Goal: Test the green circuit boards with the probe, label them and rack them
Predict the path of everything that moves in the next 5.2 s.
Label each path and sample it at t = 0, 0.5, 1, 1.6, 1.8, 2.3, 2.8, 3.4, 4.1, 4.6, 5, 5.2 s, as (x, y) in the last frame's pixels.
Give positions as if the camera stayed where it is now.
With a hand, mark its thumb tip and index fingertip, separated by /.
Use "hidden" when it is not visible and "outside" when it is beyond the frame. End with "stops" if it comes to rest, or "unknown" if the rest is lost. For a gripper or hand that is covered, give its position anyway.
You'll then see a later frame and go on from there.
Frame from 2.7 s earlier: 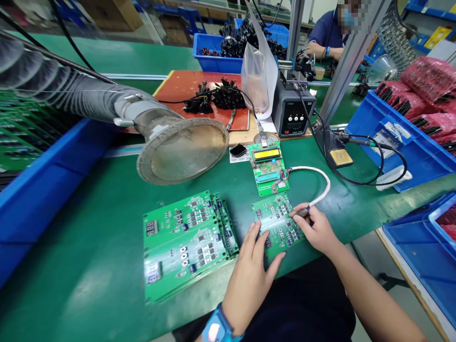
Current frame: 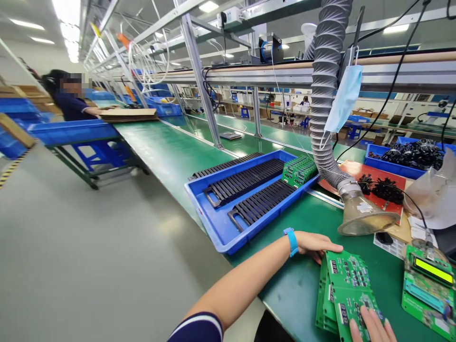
green circuit board: (354, 294) (346, 310) (339, 316) hidden hidden hidden hidden hidden hidden hidden hidden hidden
stack of green circuit boards: (343, 300) (339, 313) (334, 322) (354, 276) (352, 288) (354, 276) (361, 277) (353, 280) hidden hidden (374, 300) (374, 300)
left hand: (346, 252)/(336, 264) (332, 264)/(331, 279) (323, 263)/(321, 260) (337, 233)/(345, 233) (322, 248)/(331, 237) (347, 268)/(330, 231) (362, 272)/(350, 241) (347, 314)/(333, 245) unknown

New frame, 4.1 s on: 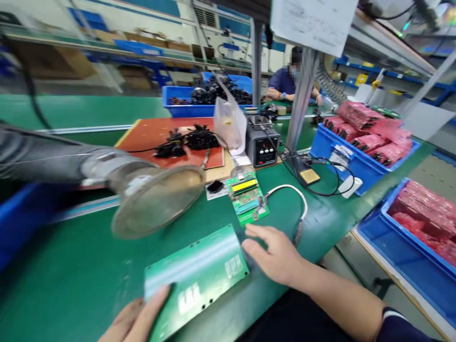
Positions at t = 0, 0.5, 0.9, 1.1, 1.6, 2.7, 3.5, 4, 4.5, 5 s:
white label sheet: (350, 186) (353, 186) (301, 260) (253, 306) (218, 318) outside outside outside outside outside
green circuit board: hidden hidden (198, 283) (198, 283) (198, 283) (198, 283) (198, 283) (198, 283) (200, 283) outside
right hand: (263, 230)/(258, 222) (355, 182)/(366, 182) (314, 243)/(305, 238) (266, 287)/(269, 279) (245, 262)/(249, 270) outside (179, 276)/(186, 283) (215, 245)/(200, 242) (224, 275)/(216, 269) outside

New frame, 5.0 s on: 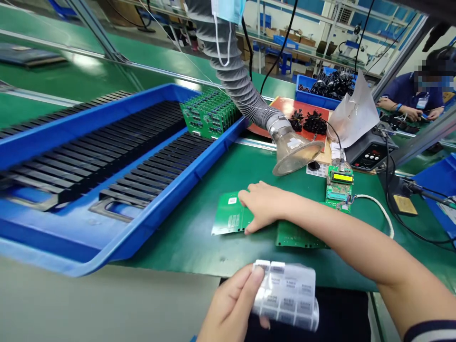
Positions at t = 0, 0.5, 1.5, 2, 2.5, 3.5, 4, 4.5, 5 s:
white label sheet: (293, 270) (288, 272) (299, 282) (281, 280) (265, 278) (257, 255) (250, 249) (281, 296) (297, 264)
green circuit board: (301, 234) (301, 234) (301, 234) (304, 223) (241, 212) stops
right hand: (249, 235)/(247, 206) (270, 254)/(274, 255) (322, 204)/(315, 197) (319, 246)/(322, 228) (246, 233)/(244, 205) (271, 250)/(265, 246) (279, 247)/(268, 259) (303, 208)/(303, 215) (319, 200)/(314, 192)

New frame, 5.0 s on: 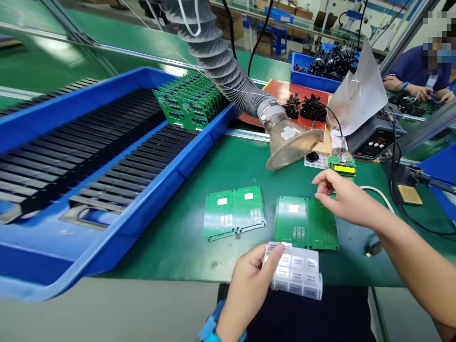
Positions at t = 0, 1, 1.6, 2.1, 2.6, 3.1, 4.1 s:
white label sheet: (294, 271) (292, 277) (280, 279) (287, 287) (296, 300) (297, 300) (285, 306)
green circuit board: (306, 223) (305, 222) (233, 212) (234, 211) (234, 211) (234, 211) hidden
green circuit board: hidden hidden (305, 225) (305, 225) (305, 225) (305, 225) (229, 211)
left hand: (285, 245)/(288, 259) (280, 251)/(280, 273) (259, 263)/(271, 280) (270, 256)/(270, 290) (281, 262)/(287, 266) (276, 290)/(289, 270) (274, 294)/(260, 307)
right hand: (318, 197)/(312, 190) (326, 258)/(328, 235) (247, 235)/(244, 210) (276, 232)/(278, 238) (295, 208)/(299, 215) (324, 208)/(318, 202) (242, 235)/(234, 209)

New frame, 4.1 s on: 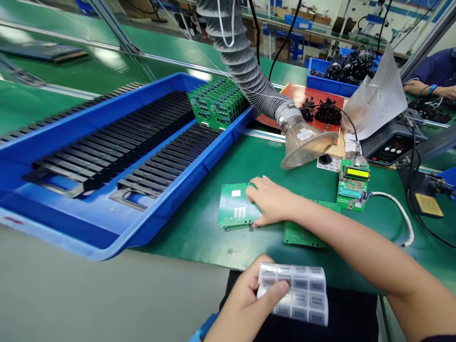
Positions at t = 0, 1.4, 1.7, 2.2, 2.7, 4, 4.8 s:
white label sheet: (294, 294) (297, 274) (307, 270) (304, 259) (296, 270) (308, 266) (303, 271)
green circuit board: (308, 233) (308, 233) (308, 233) (308, 233) (312, 220) (252, 198) (252, 198)
left hand: (285, 281)/(271, 292) (288, 256)/(291, 266) (298, 250)/(303, 247) (297, 243)/(301, 238) (287, 249)/(290, 251) (294, 245)/(298, 240) (290, 248)/(296, 252)
right hand: (255, 227)/(249, 201) (312, 209)/(311, 217) (304, 207)/(303, 214) (334, 207)/(326, 198) (323, 251)/(326, 233) (306, 206)/(305, 212) (333, 211)/(323, 208)

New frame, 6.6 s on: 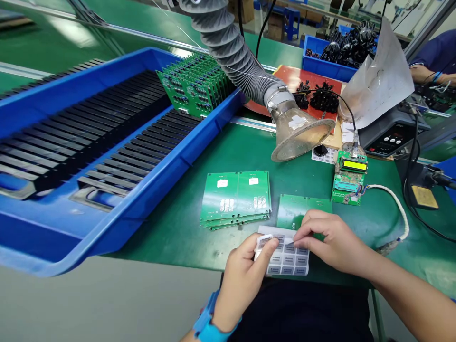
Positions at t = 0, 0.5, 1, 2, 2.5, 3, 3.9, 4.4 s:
white label sheet: (284, 253) (295, 290) (299, 289) (286, 282) (291, 271) (296, 279) (309, 303) (296, 302)
green circuit board: (304, 210) (304, 210) (304, 210) (239, 194) stops
green circuit board: hidden hidden hidden (304, 220) (304, 220) (304, 220) (304, 220) (276, 196)
left hand: (276, 240)/(276, 249) (294, 262)/(290, 277) (293, 257)/(295, 270) (276, 252)/(275, 268) (279, 247)/(275, 269) (284, 248)/(284, 242) (281, 297)/(292, 278) (285, 309)/(283, 281)
right hand: (298, 236)/(297, 246) (296, 205)/(297, 212) (327, 205)/(319, 195) (257, 228)/(259, 200) (278, 250)/(278, 254) (296, 205)/(298, 211) (322, 211)/(316, 209) (290, 235)/(289, 206)

